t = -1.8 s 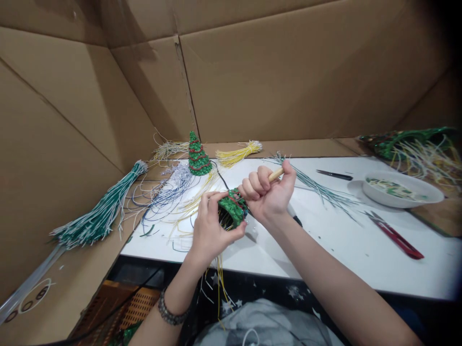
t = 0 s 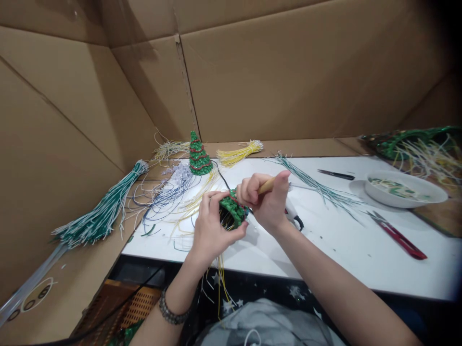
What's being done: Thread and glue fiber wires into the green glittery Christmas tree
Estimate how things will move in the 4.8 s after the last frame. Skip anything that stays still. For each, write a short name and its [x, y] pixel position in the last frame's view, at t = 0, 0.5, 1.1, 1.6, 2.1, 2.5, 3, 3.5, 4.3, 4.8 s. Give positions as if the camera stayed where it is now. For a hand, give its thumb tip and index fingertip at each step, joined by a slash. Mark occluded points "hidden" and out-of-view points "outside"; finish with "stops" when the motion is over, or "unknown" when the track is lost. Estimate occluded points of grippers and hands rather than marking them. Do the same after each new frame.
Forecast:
green Christmas tree with clear topper: [233, 209] [234, 205] [233, 208] [233, 207] [232, 209] [234, 205] [235, 210] [235, 207] [189, 176] [174, 160]
wooden-handled awl: [262, 188] [277, 181] [268, 181] [268, 182] [262, 185] [277, 179] [314, 216] [341, 244] [347, 244] [347, 244]
left hand: [242, 221]/[230, 194] [241, 222]/[229, 194] [242, 222]/[229, 194] [241, 221]/[228, 195] [240, 221]/[227, 194] [241, 221]/[228, 193] [218, 205]/[227, 217] [214, 200]/[223, 200] [155, 198]/[160, 197] [170, 196]/[169, 198]
right hand: [292, 165]/[259, 203] [315, 152]/[276, 193] [305, 151]/[269, 193] [307, 153]/[269, 194] [270, 166]/[263, 195] [292, 159]/[281, 188] [304, 223]/[314, 238] [330, 240]/[335, 243] [245, 221]/[248, 225] [222, 209]/[222, 215]

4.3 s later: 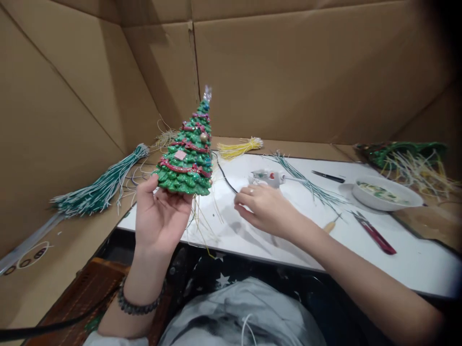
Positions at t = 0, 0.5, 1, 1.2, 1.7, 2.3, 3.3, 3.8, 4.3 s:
green Christmas tree with clear topper: [191, 154] [179, 136] [182, 138] [183, 138] [199, 145] [208, 150] [211, 156] [224, 163] [231, 159]
yellow wire with LED tip: hidden [210, 201] [248, 146] [279, 149] [285, 181] [283, 217] [272, 202] [286, 206] [245, 172]
left hand: [157, 171]/[162, 168] [171, 170]/[170, 170] [173, 172]/[172, 171] [175, 173]/[174, 167] [195, 177]/[191, 162] [206, 181]/[201, 166] [201, 178]/[201, 173] [196, 172]/[208, 174] [215, 186]/[210, 182]
right hand: [238, 205]/[240, 210] [217, 195]/[217, 201] [244, 157]/[249, 166] [266, 149]/[247, 161] [271, 177]/[240, 176] [228, 185]/[224, 185] [216, 196]/[239, 153] [227, 185]/[232, 157] [237, 177]/[239, 154]

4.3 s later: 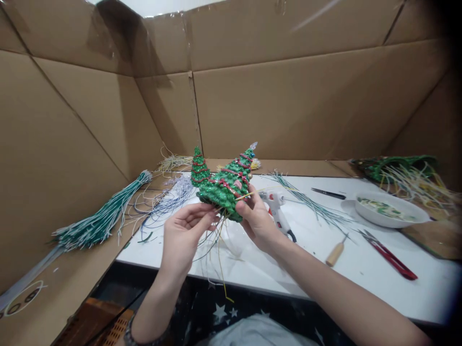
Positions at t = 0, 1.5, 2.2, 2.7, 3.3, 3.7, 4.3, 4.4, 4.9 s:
green Christmas tree with clear topper: [230, 185] [215, 200] [207, 202] [213, 203] [209, 202] [205, 203] [201, 203] [198, 203] [196, 201]
white hot glue gun: [274, 204] [274, 204] [274, 204] [274, 204] [274, 204] [274, 204] [274, 204] [274, 204] [258, 180]
left hand: [216, 213]/[211, 208] [218, 212]/[210, 221] [214, 212]/[209, 219] [219, 213]/[214, 218] [220, 213]/[215, 216] [228, 223]/[219, 241] [210, 212]/[205, 219] [208, 212]/[204, 217] [206, 210]/[203, 212]
right hand: [236, 204]/[237, 179] [221, 226]/[224, 187] [227, 214]/[220, 214] [228, 212]/[225, 217] [229, 208]/[228, 212] [237, 218]/[226, 226] [274, 230]/[294, 246] [280, 228]/[292, 230] [257, 189]/[258, 194]

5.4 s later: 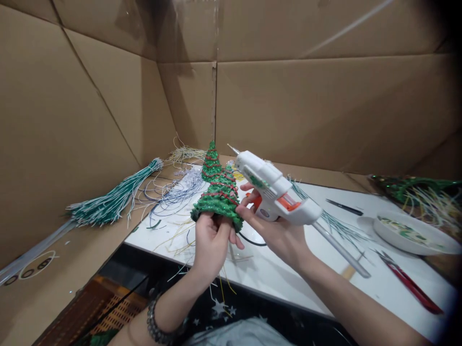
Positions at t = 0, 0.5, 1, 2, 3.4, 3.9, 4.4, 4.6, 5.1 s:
green Christmas tree with clear topper: [220, 198] [207, 192] [199, 191] [200, 193] [203, 191] [216, 195] [216, 196] [216, 198] [221, 200]
white hot glue gun: [273, 189] [287, 203] [258, 228] [258, 229] [274, 203] [268, 199] [266, 204] [271, 203] [271, 203]
left hand: [232, 212]/[228, 213] [219, 202]/[213, 207] [210, 197]/[206, 204] [212, 198]/[207, 205] [213, 199]/[208, 206] [224, 205]/[216, 211] [225, 209]/[217, 214] [227, 210]/[218, 215] [234, 212]/[224, 215]
right hand: [239, 205]/[244, 191] [263, 209]/[265, 206] [266, 220]/[253, 223] [267, 221]/[258, 226] [260, 209]/[263, 206] [258, 201]/[262, 211] [256, 208]/[264, 216] [274, 206]/[290, 199] [241, 199]/[231, 179]

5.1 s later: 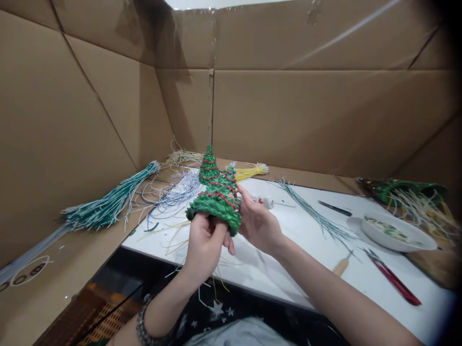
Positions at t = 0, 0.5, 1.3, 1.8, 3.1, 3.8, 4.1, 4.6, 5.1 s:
green Christmas tree with clear topper: [219, 201] [233, 206] [233, 207] [234, 206] [233, 207] [237, 204] [238, 202] [237, 204] [239, 206]
left hand: [231, 212]/[222, 216] [242, 222]/[238, 227] [244, 226]/[242, 236] [238, 226]/[240, 243] [242, 228]/[238, 235] [250, 233]/[248, 233] [241, 227]/[244, 242] [238, 226]/[238, 244] [244, 228]/[236, 235]
right hand: [238, 200]/[228, 181] [253, 222]/[238, 185] [257, 226]/[238, 185] [255, 228]/[240, 183] [250, 227]/[243, 188] [252, 228]/[254, 181] [255, 229]/[257, 178] [249, 228]/[255, 178] [245, 231]/[244, 192]

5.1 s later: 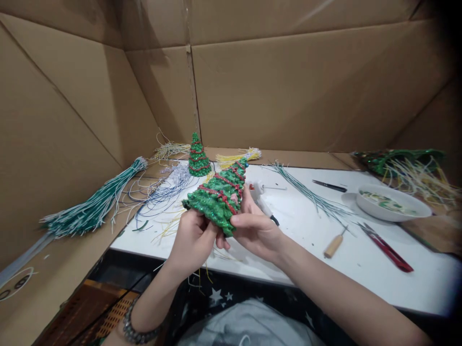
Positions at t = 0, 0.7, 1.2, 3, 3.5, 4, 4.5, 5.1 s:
green Christmas tree with clear topper: [222, 196] [226, 189] [223, 194] [222, 179] [227, 182] [225, 183] [223, 180] [221, 177]
wooden-handled awl: [334, 245] [334, 245] [334, 245] hidden hidden [277, 264] [282, 294] [295, 300]
left hand: [230, 219]/[222, 226] [226, 220]/[230, 212] [229, 223]/[222, 224] [198, 208]/[209, 211] [208, 213]/[216, 212] [207, 211]/[215, 210] [209, 216]/[216, 213] [215, 231]/[222, 209]
right hand: [227, 223]/[227, 181] [233, 212]/[233, 183] [228, 225]/[230, 185] [339, 257]/[321, 247] unknown

